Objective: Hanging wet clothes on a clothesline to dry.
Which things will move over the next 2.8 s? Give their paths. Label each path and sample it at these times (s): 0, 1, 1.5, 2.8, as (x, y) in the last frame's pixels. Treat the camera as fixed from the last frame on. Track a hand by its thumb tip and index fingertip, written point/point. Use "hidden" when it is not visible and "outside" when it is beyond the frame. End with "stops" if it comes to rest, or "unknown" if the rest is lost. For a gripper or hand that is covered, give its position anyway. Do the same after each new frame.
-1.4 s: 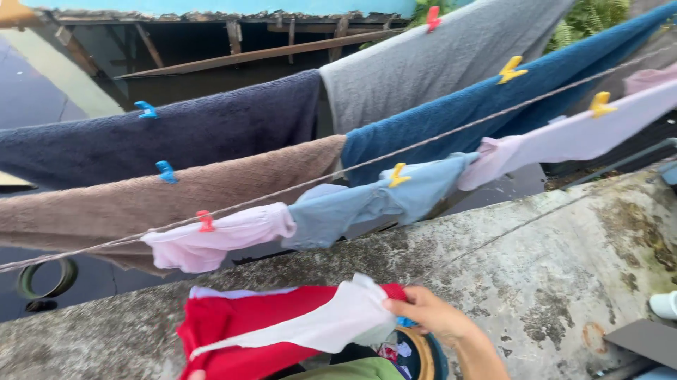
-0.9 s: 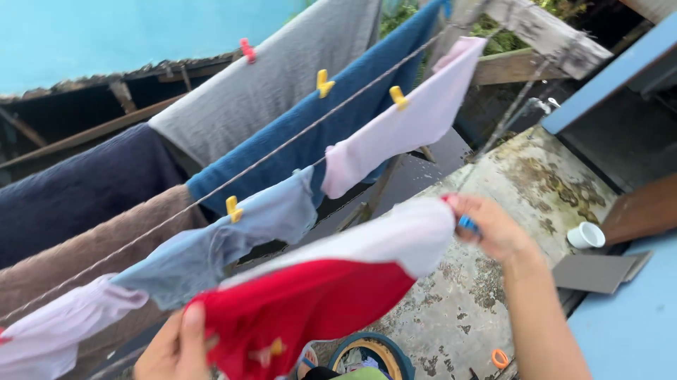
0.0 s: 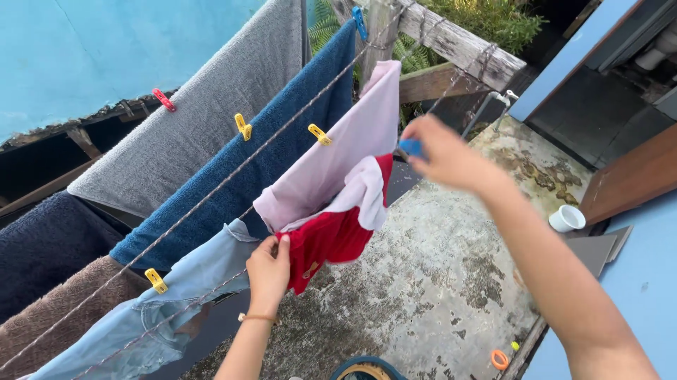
red and white garment: (336, 224) (263, 293) (295, 262) (375, 206)
blue clothespin: (410, 148) (384, 200) (402, 178) (376, 177)
left hand: (281, 235)/(284, 241) (179, 340)/(174, 342) (198, 312)/(194, 312) (356, 193)/(357, 185)
right hand: (410, 160)/(407, 136) (358, 211)/(359, 211) (380, 183)/(384, 182) (388, 181)/(373, 169)

